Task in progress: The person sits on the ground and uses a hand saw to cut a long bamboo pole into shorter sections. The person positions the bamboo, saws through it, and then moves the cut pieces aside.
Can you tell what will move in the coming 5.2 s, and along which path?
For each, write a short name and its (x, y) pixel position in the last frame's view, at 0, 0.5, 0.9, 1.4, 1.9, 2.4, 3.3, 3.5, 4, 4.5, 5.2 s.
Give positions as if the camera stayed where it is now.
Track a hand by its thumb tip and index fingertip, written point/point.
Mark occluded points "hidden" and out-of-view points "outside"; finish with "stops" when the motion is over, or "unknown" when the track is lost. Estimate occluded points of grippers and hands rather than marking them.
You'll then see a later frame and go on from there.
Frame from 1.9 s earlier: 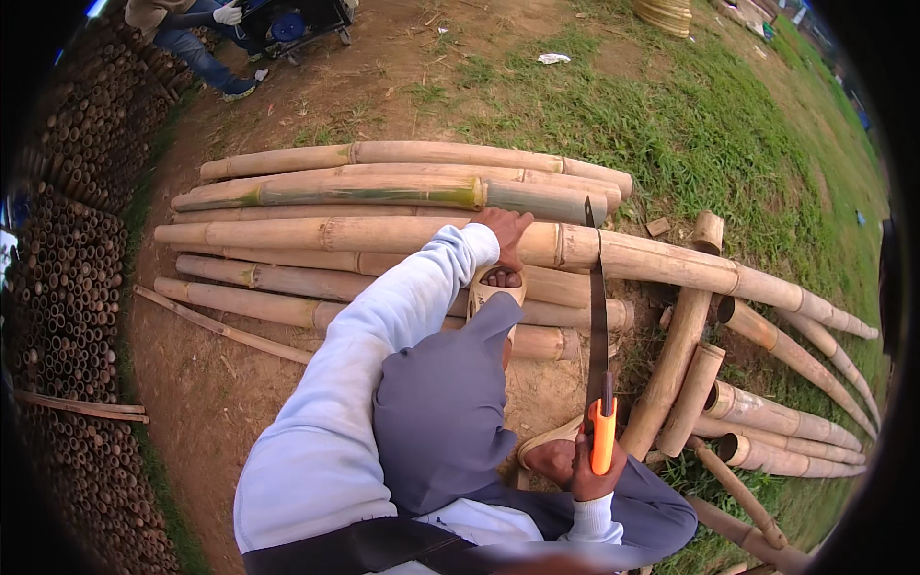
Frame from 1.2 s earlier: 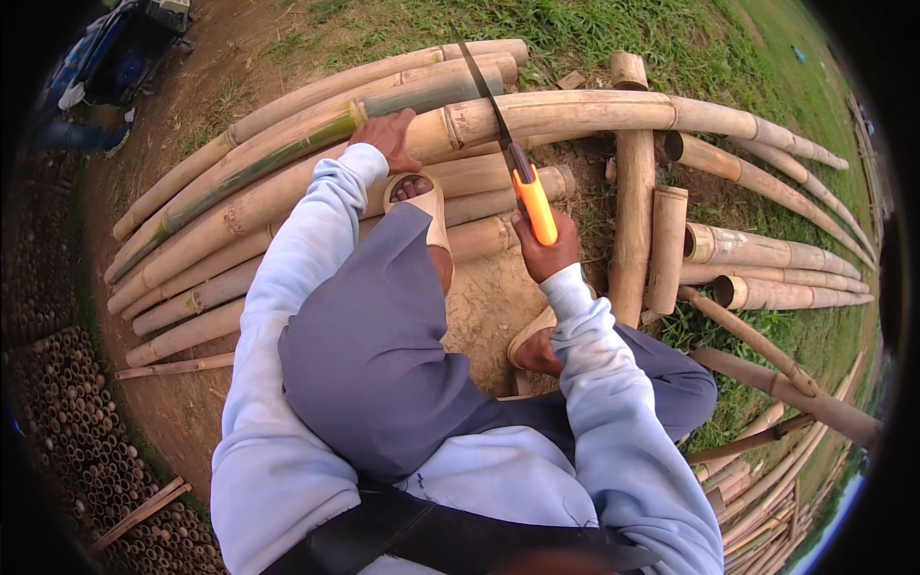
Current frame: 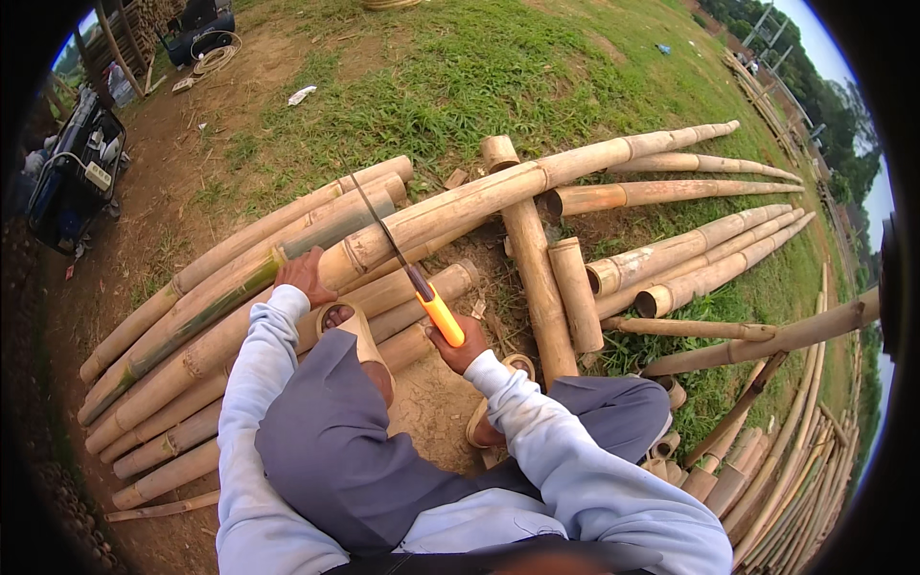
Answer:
hand saw with orange handle: (413, 273) (410, 265) (466, 350) (478, 375) (474, 362) (456, 338) (418, 279) (466, 352) (452, 330) (437, 309) (490, 273)
long thick bamboo pole: (431, 220) (447, 209) (425, 222) (418, 228) (409, 227) (402, 226) (405, 220) (403, 224) (401, 223) (400, 223) (562, 162)
right hand: (431, 336)/(437, 332) (428, 328)/(436, 319) (478, 405)/(482, 394) (492, 429)/(495, 418) (487, 412)/(488, 402) (475, 392)/(479, 388) (442, 340)/(450, 338) (479, 403)/(481, 392) (470, 388)/(474, 384) (459, 372)/(462, 365) (510, 348)/(512, 330)

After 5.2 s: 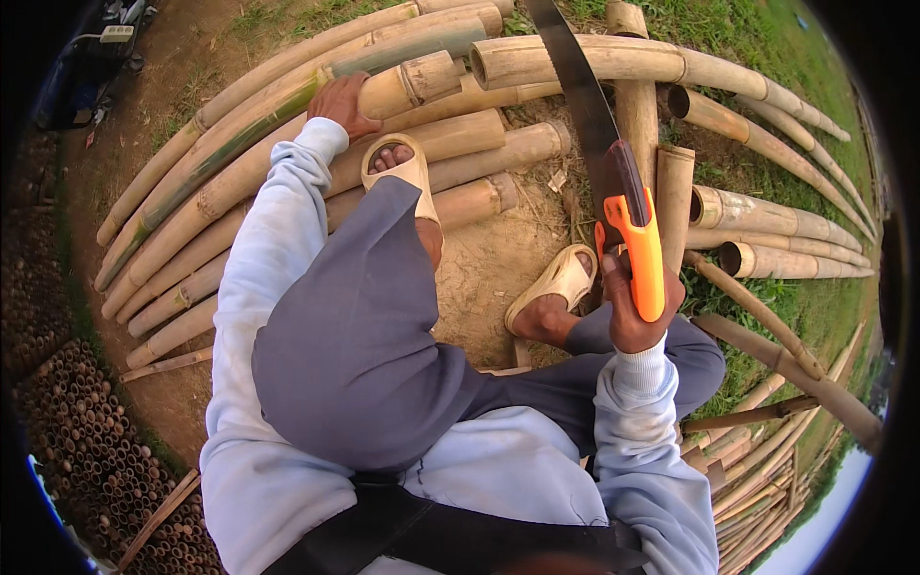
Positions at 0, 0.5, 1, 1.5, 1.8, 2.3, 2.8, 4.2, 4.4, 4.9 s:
hand saw with orange handle: (611, 158) (798, 252) (725, 346) (698, 352) (681, 355) (613, 419) (643, 342) hidden hidden hidden
thin bamboo stick: (171, 384) (171, 384) (171, 384) (171, 384) (171, 384) hidden hidden (222, 386) (214, 390) (217, 411)
left hand: (377, 120)/(366, 68) (372, 135)/(346, 94) (397, 246)/(380, 221) (476, 290)/(473, 269) (467, 280)/(465, 261) (418, 262)/(413, 247) (384, 261)/(377, 254) (354, 323)/(331, 301) (354, 319)/(333, 300) (354, 350)/(349, 335)
right hand: (607, 259)/(615, 238) (775, 351)/(760, 367) (702, 405)/(694, 409) (663, 385)/(671, 384) (644, 392)/(653, 393) (580, 457)/(590, 456) (590, 365)/(596, 370) (686, 310)/(722, 283) (686, 310)/(720, 280) (667, 294)/(706, 265)

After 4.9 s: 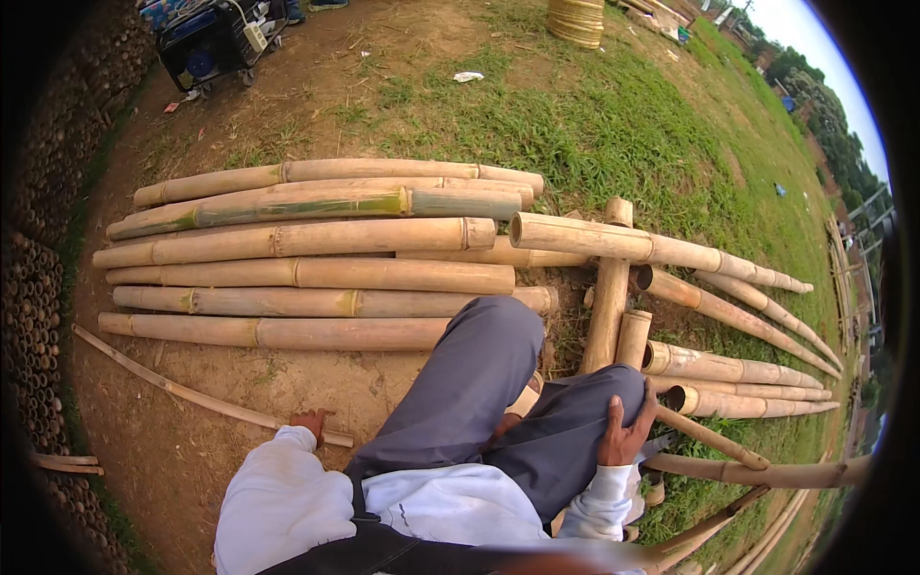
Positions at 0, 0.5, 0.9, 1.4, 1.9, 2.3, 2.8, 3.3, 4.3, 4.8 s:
thin bamboo stick: (201, 398) (180, 399) (193, 404) (189, 407) (195, 415) (206, 407) (222, 397) (221, 414) (264, 396) (193, 382)
left hand: (319, 435)/(319, 420) (316, 427)/(316, 418) (312, 415)/(307, 405) (314, 433)/(302, 420) (326, 441)/(314, 428) (328, 423)/(315, 406) (339, 413)/(327, 397) (337, 428)/(323, 410) (340, 406)/(322, 388) (465, 213)/(467, 202)

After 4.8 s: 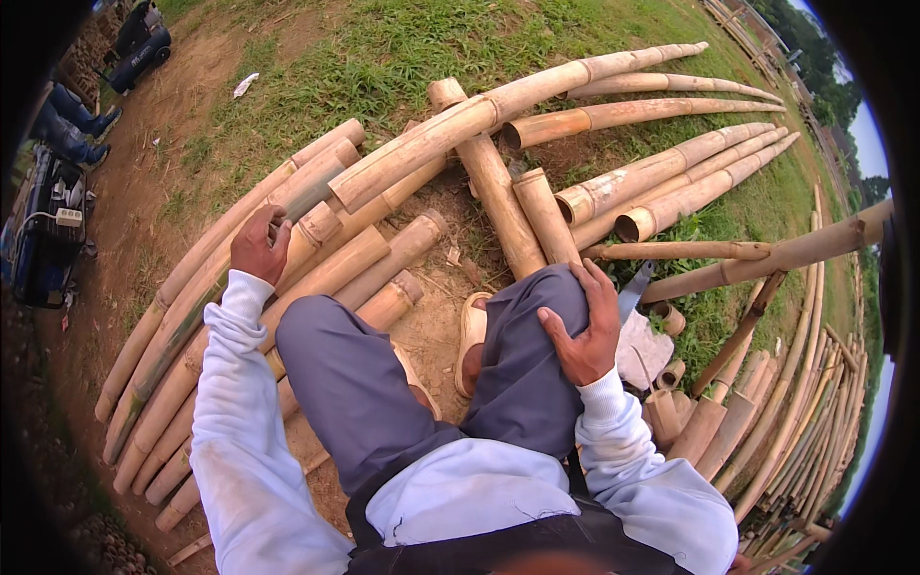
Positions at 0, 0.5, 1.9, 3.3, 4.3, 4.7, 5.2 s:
long thick bamboo pole: (510, 101) (592, 65) (550, 87) (379, 210) (297, 303) (263, 315) (318, 261)
left hand: (285, 225)/(281, 215) (467, 149)/(435, 111) (430, 181)/(408, 143) (179, 443)/(159, 402) (193, 455)/(159, 431) (155, 468)/(128, 438) (240, 379)/(193, 343)
right hand: (545, 311)/(576, 266) (550, 325)/(585, 281) (501, 320)/(531, 266) (530, 295)/(558, 241) (460, 203)/(422, 172) (376, 243)/(346, 215) (268, 366)/(250, 346)

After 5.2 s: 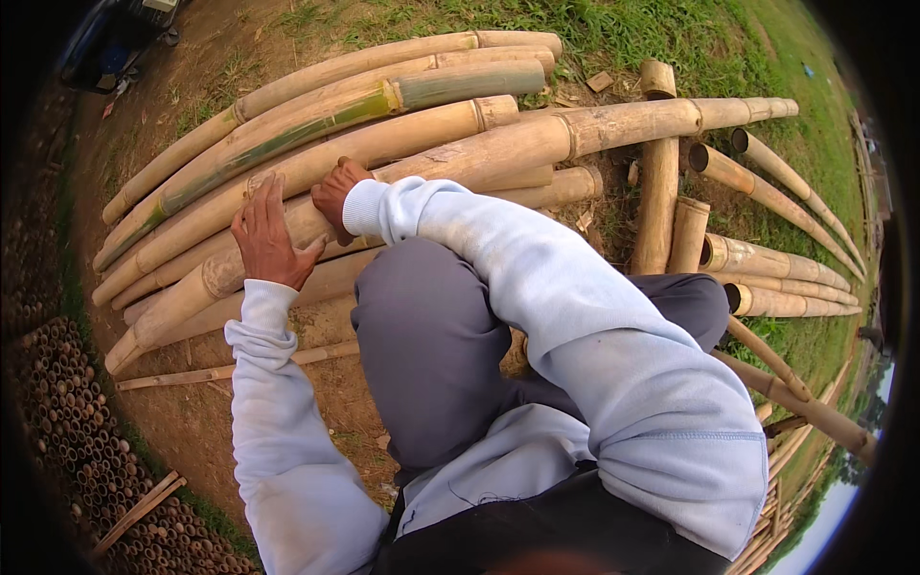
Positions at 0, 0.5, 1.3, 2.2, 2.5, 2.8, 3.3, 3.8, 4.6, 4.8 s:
long thick bamboo pole: (482, 155) (479, 150) (384, 174) (378, 176) (375, 175) (364, 182) (558, 142) stops
thin bamboo stick: (230, 371) (230, 371) (230, 371) (230, 371) (230, 371) (230, 371) (249, 370) (271, 359) (236, 351) (239, 360)
left hand: (315, 238)/(279, 176) (330, 268)/(284, 219) (314, 215)/(327, 238) (313, 196)/(320, 222) (316, 184)/(315, 221) (289, 200)/(288, 241) (325, 324)/(313, 352) (332, 309)/(329, 319) (322, 246)/(314, 234) (367, 234)/(361, 225)
right hand: (352, 234)/(339, 202) (344, 230)/(338, 181) (670, 112)/(652, 135) (642, 99)/(624, 120) (629, 92)/(612, 106) (609, 95)/(591, 100) (625, 134)/(621, 154) (506, 232)/(492, 203) (438, 190)/(416, 142) (472, 206)/(452, 170)

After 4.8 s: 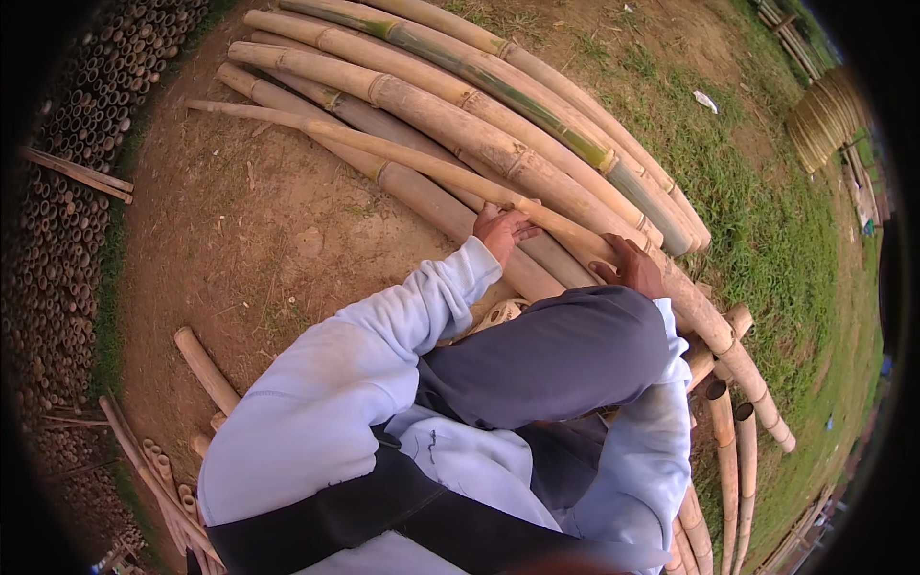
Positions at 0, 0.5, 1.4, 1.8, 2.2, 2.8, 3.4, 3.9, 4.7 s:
hand saw with orange handle: hidden hidden hidden hidden hidden (558, 499) (540, 489) (507, 562) (715, 362)
thin bamboo stick: (417, 161) (401, 168) (496, 137) (560, 166) (588, 183) (584, 195) (576, 182) (514, 149) (571, 186)
left hand: (515, 211)/(514, 203) (444, 181)/(450, 181) (566, 174)/(567, 176) (575, 204)/(570, 177) (581, 243)/(604, 191) (556, 178)/(584, 164) (558, 178)/(584, 166) (574, 191)/(597, 176) (588, 185)/(582, 154)
right hand: (591, 269)/(601, 239) (609, 297)/(618, 284) (699, 308)/(713, 288) (673, 294)/(685, 278) (667, 291)/(685, 274) (597, 501)/(603, 504) (489, 453)/(496, 457) (447, 550)/(445, 556) (683, 406)/(685, 405)

